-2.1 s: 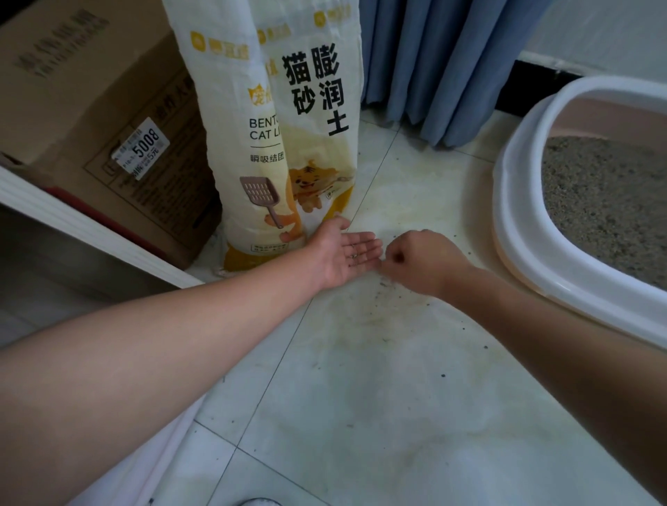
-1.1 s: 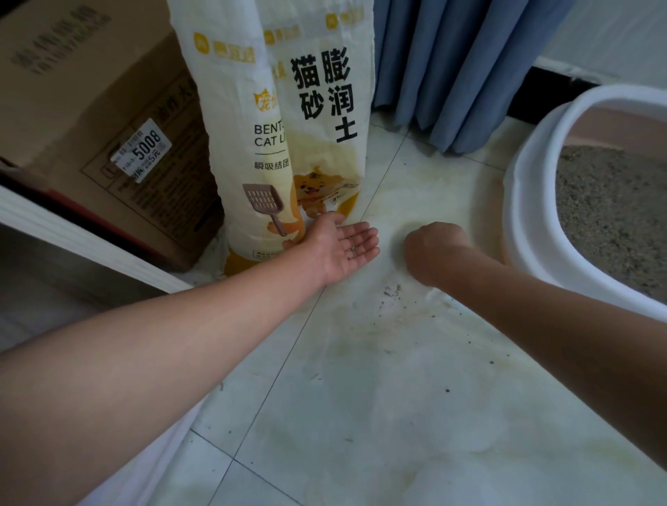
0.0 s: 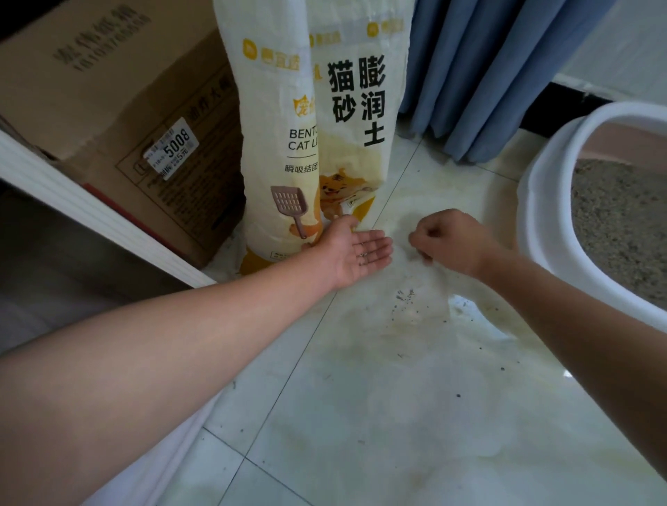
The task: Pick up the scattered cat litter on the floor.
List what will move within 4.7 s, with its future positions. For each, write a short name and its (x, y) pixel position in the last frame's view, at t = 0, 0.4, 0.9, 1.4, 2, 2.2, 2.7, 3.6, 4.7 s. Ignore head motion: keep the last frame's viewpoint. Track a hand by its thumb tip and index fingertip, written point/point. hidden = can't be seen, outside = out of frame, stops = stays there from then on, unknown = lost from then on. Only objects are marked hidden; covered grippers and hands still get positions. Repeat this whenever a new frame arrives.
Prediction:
small bunch of gray cat litter granules: (363, 256) (364, 257) (365, 258) (382, 257) (525, 219) (576, 222) (608, 183) (587, 126) hidden
left hand: (358, 225)/(384, 240) (361, 228)/(384, 241) (361, 228)/(383, 239) (374, 224)/(401, 238) (519, 172)/(567, 193) (568, 166)/(636, 184) (606, 132)/(666, 145) (568, 96)/(620, 86) unknown
right hand: (415, 237)/(424, 257) (428, 238)/(428, 246) (422, 251)/(418, 258) (429, 227)/(428, 234) (573, 190)/(574, 195) (612, 176)/(613, 179) outside outside unknown

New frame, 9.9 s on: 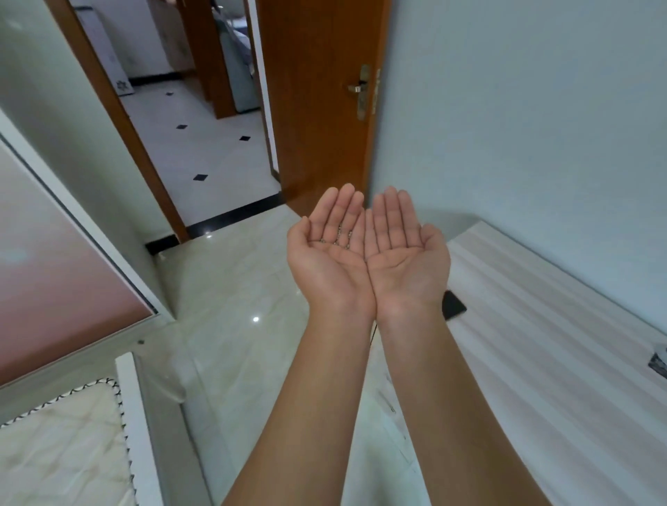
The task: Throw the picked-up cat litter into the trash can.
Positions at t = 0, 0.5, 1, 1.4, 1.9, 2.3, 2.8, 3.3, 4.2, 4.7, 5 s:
small bunch of gray cat litter granules: (342, 236) (251, 178) (240, 101) (246, 75) (299, 60) (348, 57) (390, 63) (392, 83) (392, 160) (384, 221) (391, 252)
left hand: (313, 221)/(341, 196) (227, 167)/(247, 148) (222, 91)/(237, 78) (231, 65)/(247, 57) (289, 50)/(305, 45) (341, 48)/(356, 42) (389, 54)/(403, 51) (395, 74)/(406, 72) (398, 153)/(405, 156) (390, 214)/(395, 219) (395, 246)/(401, 251)
right hand: (418, 224)/(391, 196) (305, 165)/(283, 145) (283, 97)/(265, 79) (281, 75)/(270, 60) (329, 67)/(324, 54) (374, 65)/(371, 50) (405, 69)/(410, 56) (402, 92)/(411, 79) (396, 174)/(405, 166) (386, 235)/(395, 228) (391, 266)/(399, 258)

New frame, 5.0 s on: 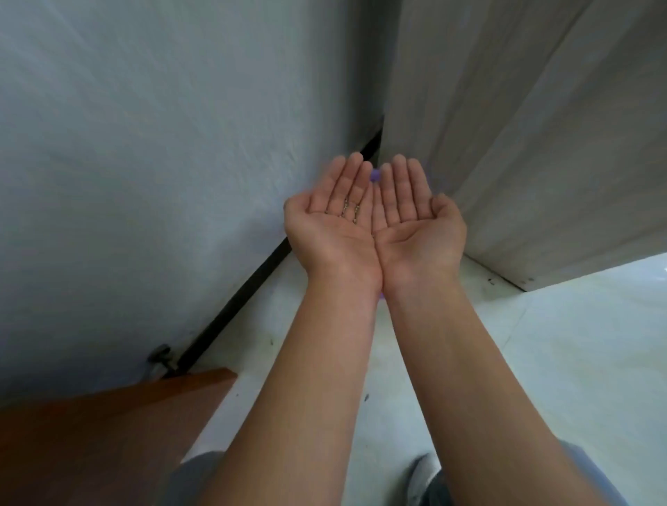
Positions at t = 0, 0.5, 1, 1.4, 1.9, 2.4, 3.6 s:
small bunch of gray cat litter granules: (349, 210) (370, 205) (359, 230) hidden hidden hidden hidden
left hand: (314, 194)/(351, 162) (343, 189)/(372, 167) (340, 213)/(367, 201) (351, 222)/(372, 218) (364, 206)/(375, 218) (378, 224)/(366, 208) (379, 225)/(366, 231)
right hand: (424, 195)/(397, 160) (428, 194)/(410, 170) (407, 221)/(386, 203) (399, 226)/(378, 219) (400, 218)/(379, 232) (388, 211)/(389, 213) (396, 212)/(406, 232)

